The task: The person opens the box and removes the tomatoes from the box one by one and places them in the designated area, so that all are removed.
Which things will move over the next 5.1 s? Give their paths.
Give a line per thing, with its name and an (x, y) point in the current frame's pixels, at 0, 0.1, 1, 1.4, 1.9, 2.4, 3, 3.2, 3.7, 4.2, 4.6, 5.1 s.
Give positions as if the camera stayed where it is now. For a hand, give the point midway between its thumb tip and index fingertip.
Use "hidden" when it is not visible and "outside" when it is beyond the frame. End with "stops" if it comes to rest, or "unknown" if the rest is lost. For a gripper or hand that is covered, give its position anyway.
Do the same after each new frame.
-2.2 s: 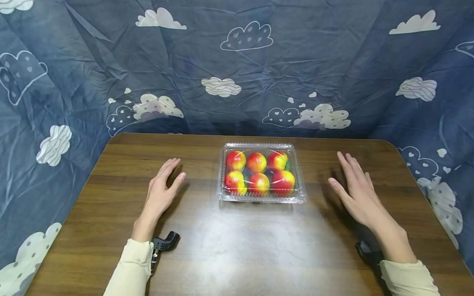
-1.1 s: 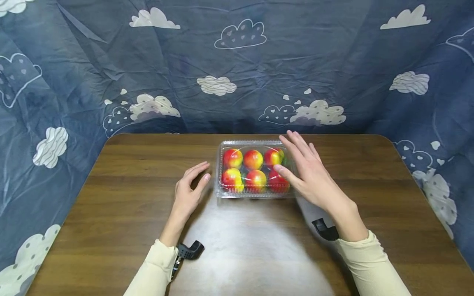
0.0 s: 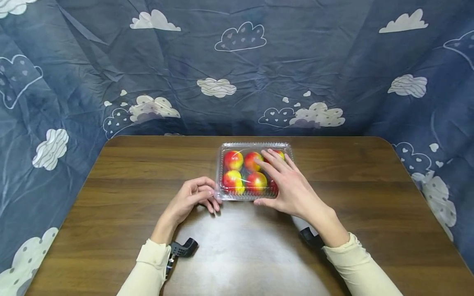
right hand: (262, 182) (261, 183) (261, 184) (261, 184) (261, 184) (265, 182) (276, 169) (278, 166) (289, 155) (293, 152) (295, 147) (299, 134)

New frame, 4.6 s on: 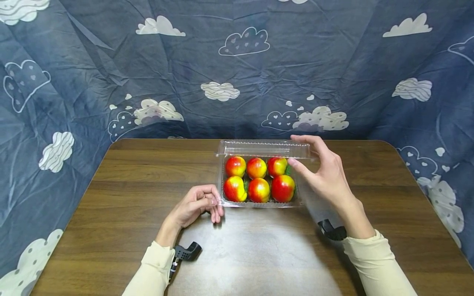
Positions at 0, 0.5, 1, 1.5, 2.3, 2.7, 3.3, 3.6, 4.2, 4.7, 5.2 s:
clear plastic clamshell box: (260, 173) (260, 171) (260, 167) (260, 166) (260, 163) (259, 164) stops
right hand: (298, 151) (303, 137) (301, 134) (299, 132) (296, 132) (298, 132) (298, 133) (292, 138) (289, 144) stops

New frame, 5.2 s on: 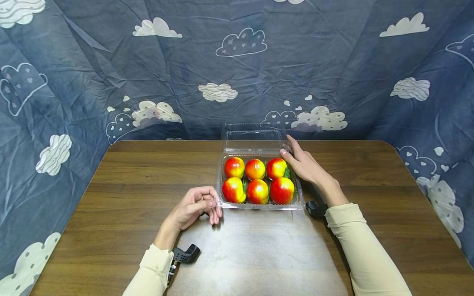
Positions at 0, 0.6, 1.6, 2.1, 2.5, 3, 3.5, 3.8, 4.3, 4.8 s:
left hand: (223, 204) (225, 203) (224, 198) (221, 188) (220, 179) (231, 170) stops
right hand: (290, 144) (292, 143) (299, 144) (305, 155) (301, 163) (290, 175) (288, 184) (287, 187) (287, 186) (290, 181)

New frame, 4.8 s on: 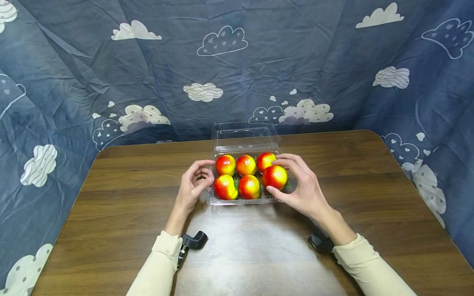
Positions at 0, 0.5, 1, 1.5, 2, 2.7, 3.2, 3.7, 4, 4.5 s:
red and yellow tomato: (275, 178) (276, 169) (286, 159) (297, 154) (299, 157) (295, 164) stops
right hand: (277, 176) (281, 168) (291, 156) (299, 150) (304, 153) (303, 162) (301, 157) (298, 150) (295, 150) (283, 150)

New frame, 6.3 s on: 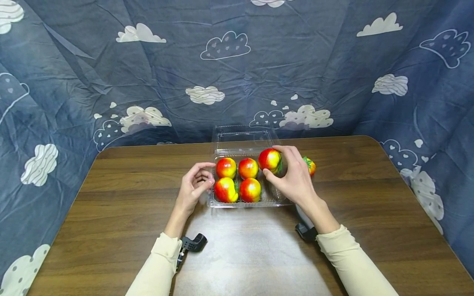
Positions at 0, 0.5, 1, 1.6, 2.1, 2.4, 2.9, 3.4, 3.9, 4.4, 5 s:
red and yellow tomato: (270, 160) (277, 156) (284, 153) (299, 149) (318, 147) (325, 148) (326, 153) (328, 159) (328, 161) stops
right hand: (275, 159) (284, 152) (288, 149) (302, 146) (322, 143) (328, 143) (331, 149) (333, 155) (333, 160) (333, 152) (309, 145)

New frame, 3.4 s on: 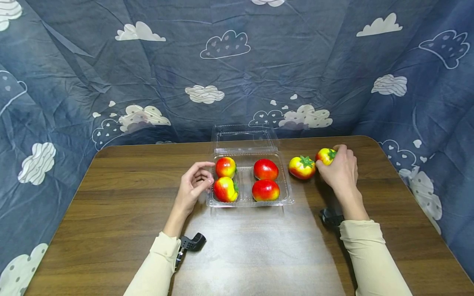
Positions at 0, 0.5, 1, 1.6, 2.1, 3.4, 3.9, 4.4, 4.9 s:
right hand: (332, 155) (332, 160) (333, 152) (309, 145) (288, 156) (271, 189) (269, 188) stops

